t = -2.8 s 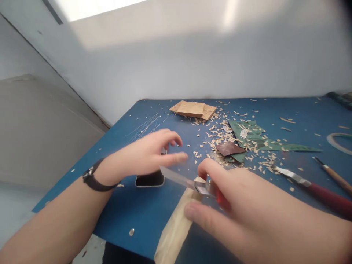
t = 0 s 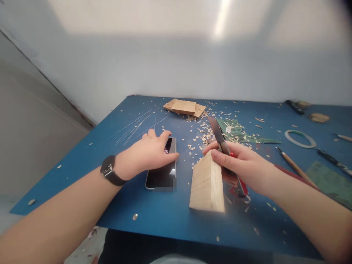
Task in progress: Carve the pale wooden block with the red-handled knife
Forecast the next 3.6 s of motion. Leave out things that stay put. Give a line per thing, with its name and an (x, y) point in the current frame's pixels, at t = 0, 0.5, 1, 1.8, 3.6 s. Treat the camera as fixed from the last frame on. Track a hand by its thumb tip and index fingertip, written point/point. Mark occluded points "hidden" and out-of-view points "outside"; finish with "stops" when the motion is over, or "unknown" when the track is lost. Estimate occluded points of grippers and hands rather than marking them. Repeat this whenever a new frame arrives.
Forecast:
pale wooden block: (207, 183) (206, 178) (207, 193) stops
red-handled utility knife: (227, 155) (222, 154) (223, 164) (215, 178) hidden
left hand: (179, 153)/(169, 134) (227, 198)/(216, 147) (217, 187)/(205, 171) (221, 166)/(208, 177) (226, 171)/(209, 181)
right hand: (207, 152)/(205, 155) (206, 165)/(208, 161) (211, 172)/(235, 178) (208, 183)/(223, 190) unknown

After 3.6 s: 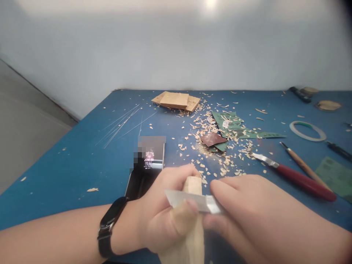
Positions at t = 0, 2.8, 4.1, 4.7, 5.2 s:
pale wooden block: (188, 229) (197, 223) (196, 223) stops
left hand: (215, 201)/(196, 203) (145, 179)/(153, 147) (143, 169)/(127, 169) (138, 192)/(140, 162) (141, 201)/(147, 149)

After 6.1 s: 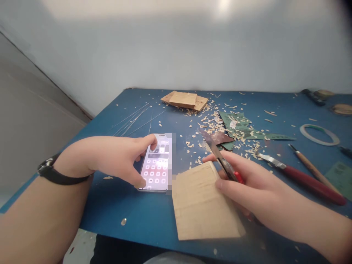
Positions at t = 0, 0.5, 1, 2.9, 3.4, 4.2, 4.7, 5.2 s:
pale wooden block: (205, 204) (204, 203) (205, 202) (203, 209) (200, 214) (200, 220) (190, 212) (187, 208)
red-handled utility knife: (226, 165) (226, 164) (226, 164) (226, 163) (228, 161) (229, 162) (247, 154) (215, 147)
smartphone: (155, 163) (155, 163) (158, 161) (164, 138) stops
left hand: (144, 185)/(152, 154) (155, 177)/(153, 152) (151, 194)/(155, 154) (215, 218)/(223, 178) (217, 235)/(213, 177) (218, 229)/(213, 183) (210, 205)/(202, 172) (208, 207)/(203, 169)
right hand: (210, 181)/(205, 174) (212, 181)/(203, 171) (209, 177)/(197, 160) (208, 189)/(201, 157) (209, 179)/(205, 156) (204, 179)/(225, 185) (212, 170)/(231, 177) (201, 163)/(215, 170)

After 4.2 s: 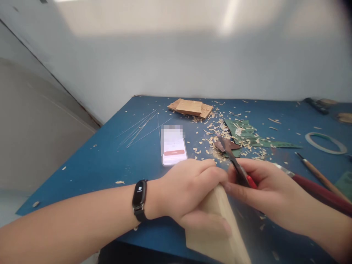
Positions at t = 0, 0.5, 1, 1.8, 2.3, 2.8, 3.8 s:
pale wooden block: (216, 227) (207, 219) (204, 215) (201, 219) (201, 215) (204, 215) (204, 210)
red-handled utility knife: (240, 172) (258, 165) (225, 156) (217, 189) (216, 194) (216, 208) (226, 201)
left hand: (233, 236)/(226, 191) (225, 212)/(215, 180) (224, 214)/(217, 178) (225, 208)/(206, 184) (227, 214)/(209, 182) (231, 232)/(212, 181) (224, 211)/(212, 184)
right hand: (218, 188)/(237, 193) (225, 179)/(243, 186) (213, 172)/(225, 178) (225, 198)/(223, 199) (223, 198)/(238, 207) (223, 221)/(234, 217) (233, 204)/(249, 215)

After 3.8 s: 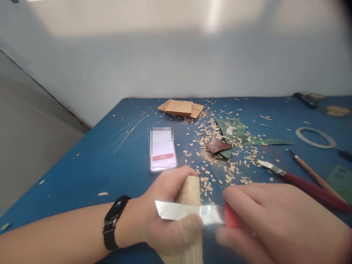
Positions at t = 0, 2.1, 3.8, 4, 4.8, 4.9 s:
pale wooden block: (187, 227) (175, 218) (167, 212) (167, 210) (181, 224) (181, 223)
red-handled utility knife: (212, 214) (201, 198) (202, 187) (202, 182) (212, 206) (211, 206)
left hand: (208, 228)/(198, 195) (199, 228)/(189, 185) (189, 189)/(183, 184) (182, 176)/(183, 180) (204, 230)/(195, 190) (206, 236)/(194, 190)
right hand: (217, 219)/(238, 228) (244, 210)/(208, 184) (237, 196)/(214, 193) (229, 195)/(212, 189) (214, 207)/(230, 221) (214, 207)/(229, 220)

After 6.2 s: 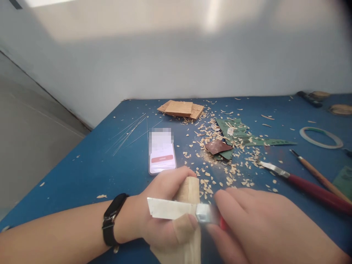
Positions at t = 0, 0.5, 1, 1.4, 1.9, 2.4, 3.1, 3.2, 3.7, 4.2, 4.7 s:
pale wooden block: (183, 227) (180, 234) (180, 231) (177, 225) (172, 221) (178, 218) (185, 226) (185, 226) (185, 226) (183, 225) (185, 218)
red-handled utility knife: (207, 213) (208, 198) (206, 216) (205, 208) (199, 206) (200, 184) (207, 209) (207, 204) (207, 205) (207, 208) (205, 199)
left hand: (206, 227)/(196, 192) (200, 200)/(192, 198) (195, 246)/(199, 188) (194, 235)/(200, 182) (193, 227)/(194, 185) (190, 181)/(192, 183) (211, 229)/(200, 185) (208, 219)/(200, 186) (207, 222)/(199, 186) (208, 225)/(196, 186) (198, 203)/(193, 185)
right hand: (213, 214)/(227, 230) (214, 208)/(224, 227) (209, 219)/(225, 237) (215, 215)/(224, 235) (206, 207)/(214, 225) (207, 190)/(217, 206) (216, 212)/(226, 229) (216, 210)/(226, 228) (213, 210)/(218, 223) (210, 212)/(222, 227) (216, 200)/(225, 221)

